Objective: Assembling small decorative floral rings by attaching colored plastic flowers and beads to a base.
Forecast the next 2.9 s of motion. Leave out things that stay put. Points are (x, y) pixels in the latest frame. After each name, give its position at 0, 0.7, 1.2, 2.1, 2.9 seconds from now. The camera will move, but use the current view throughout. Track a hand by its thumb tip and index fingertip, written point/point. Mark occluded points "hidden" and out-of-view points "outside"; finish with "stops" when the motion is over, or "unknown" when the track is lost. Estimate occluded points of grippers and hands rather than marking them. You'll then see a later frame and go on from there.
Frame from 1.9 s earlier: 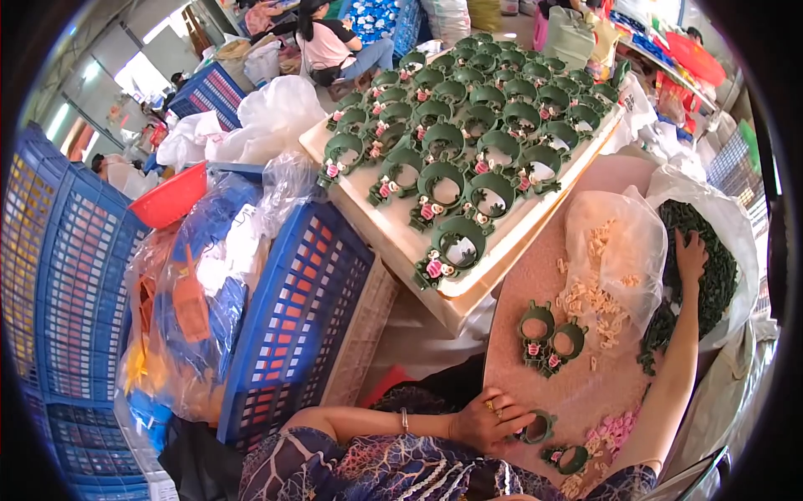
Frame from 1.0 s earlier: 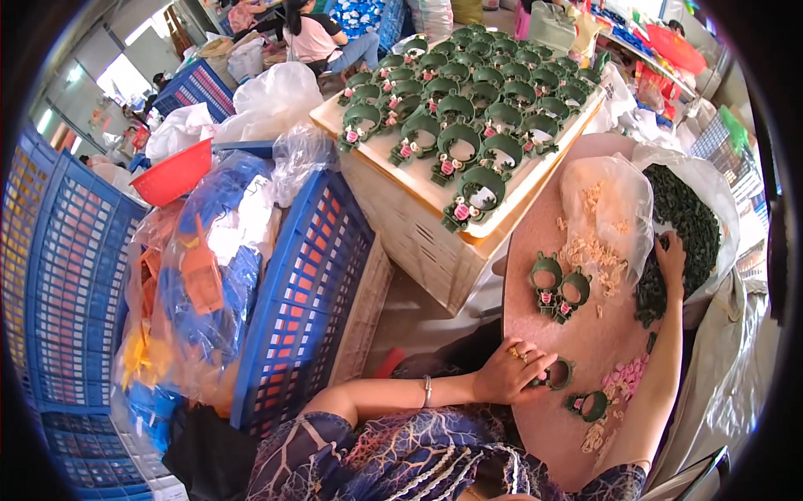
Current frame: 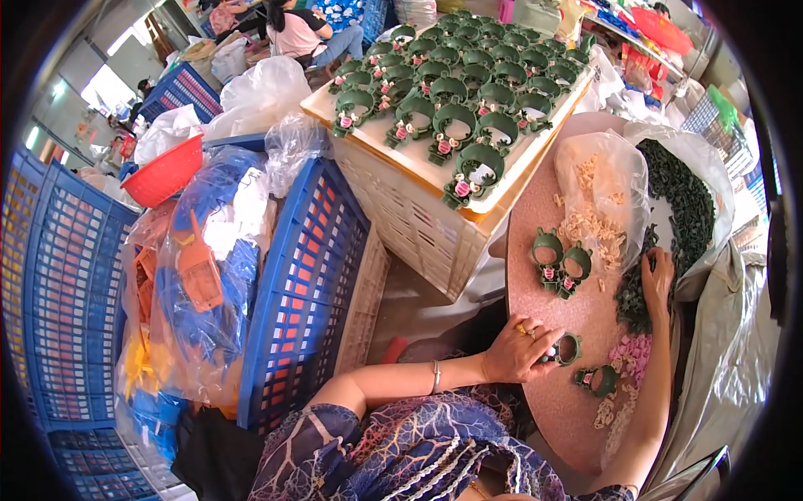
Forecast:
bunch of dark green plastic leaves: (647, 269) (640, 290) (642, 295) stops
small green plastic leaf: hidden hidden hidden (647, 325) (603, 360)
left hand: (552, 364)/(563, 327) (553, 368)/(562, 327) (550, 367)/(560, 328) (555, 356)/(572, 309) (556, 358)/(564, 324)
right hand: (647, 258)/(650, 255) (643, 305)/(649, 286) (632, 320)/(638, 306) (654, 326)/(654, 312) (607, 365)/(600, 349)

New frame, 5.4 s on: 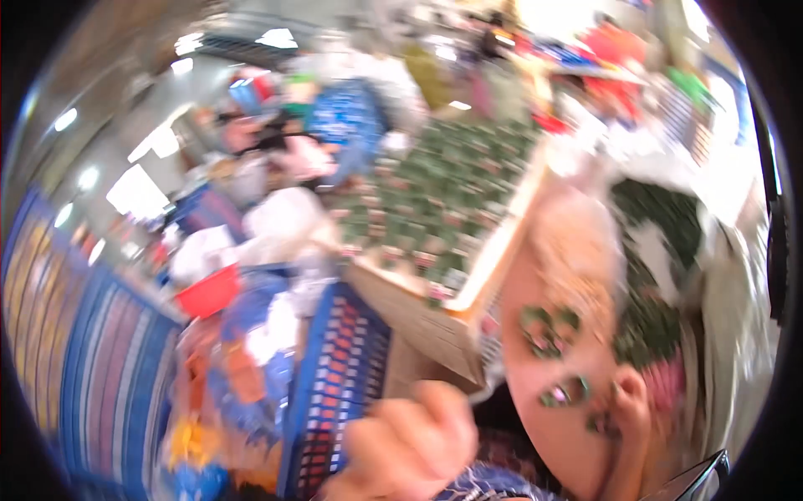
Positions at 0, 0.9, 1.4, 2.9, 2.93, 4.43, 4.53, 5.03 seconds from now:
green plastic ring base with pink flower: (567, 392) (567, 392) (567, 392) (582, 382) stops
small green plastic leaf: hidden (607, 389) (618, 372) (632, 373) (632, 373) (615, 379) (617, 381) (604, 385)
left hand: outside outside (560, 437)/(557, 382) (569, 395)/(573, 361) (568, 394)/(573, 361) (566, 390)/(570, 353) (566, 392)/(571, 354) (556, 391)/(561, 356)
right hand: (615, 389)/(617, 385) (609, 390)/(609, 380) (620, 376)/(619, 371) (627, 369)/(620, 362) (627, 371)/(620, 364) (624, 384)/(620, 374) (621, 380)/(617, 369) (610, 386)/(612, 378)

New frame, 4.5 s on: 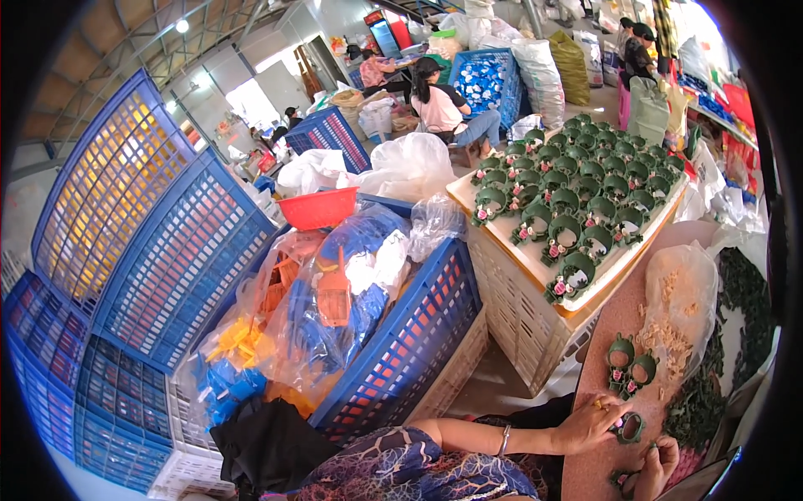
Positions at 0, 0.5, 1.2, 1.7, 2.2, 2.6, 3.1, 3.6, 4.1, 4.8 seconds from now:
small green plastic leaf: (654, 445) (642, 444) (627, 442) (620, 454) (614, 444) (613, 435) (615, 431) hidden hidden hidden
left hand: (608, 435)/(631, 400) (602, 429)/(623, 397) (607, 436)/(629, 401) (604, 431)/(611, 411) (603, 432)/(613, 413) (602, 436)/(614, 415) (608, 433)/(617, 414) (605, 438)/(617, 417) (602, 440)/(613, 424) (604, 437)/(616, 412)
right hand: (657, 445)/(660, 433) (645, 448)/(650, 441) (625, 447)/(633, 441) (624, 448)/(627, 445) (612, 449)/(619, 441) (616, 441)/(622, 437) (622, 433)/(627, 435) (682, 408)/(683, 403) (667, 409)/(668, 412) (691, 386)/(681, 388)

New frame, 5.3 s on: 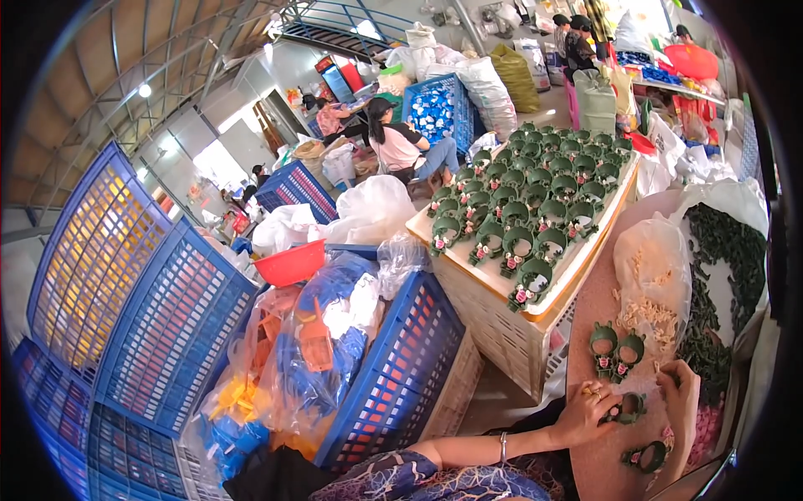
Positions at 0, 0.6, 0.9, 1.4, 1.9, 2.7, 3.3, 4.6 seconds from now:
small green plastic leaf: hidden (643, 394) (640, 400) (632, 405) (626, 409) (637, 389) (619, 396) (620, 394)
left hand: (610, 423)/(618, 396) (608, 420)/(616, 393) (610, 418)/(617, 388) (609, 419)/(618, 390) (608, 416)/(616, 386) (601, 409)/(613, 385) (608, 419)/(617, 394) (608, 419)/(618, 397)
right hand: (664, 379)/(665, 374) (650, 398)/(650, 391) (643, 407)/(645, 398) (635, 413)/(639, 405) (629, 415)/(633, 408) (643, 393)/(644, 390) (626, 399)/(627, 396) (630, 392)/(634, 387)

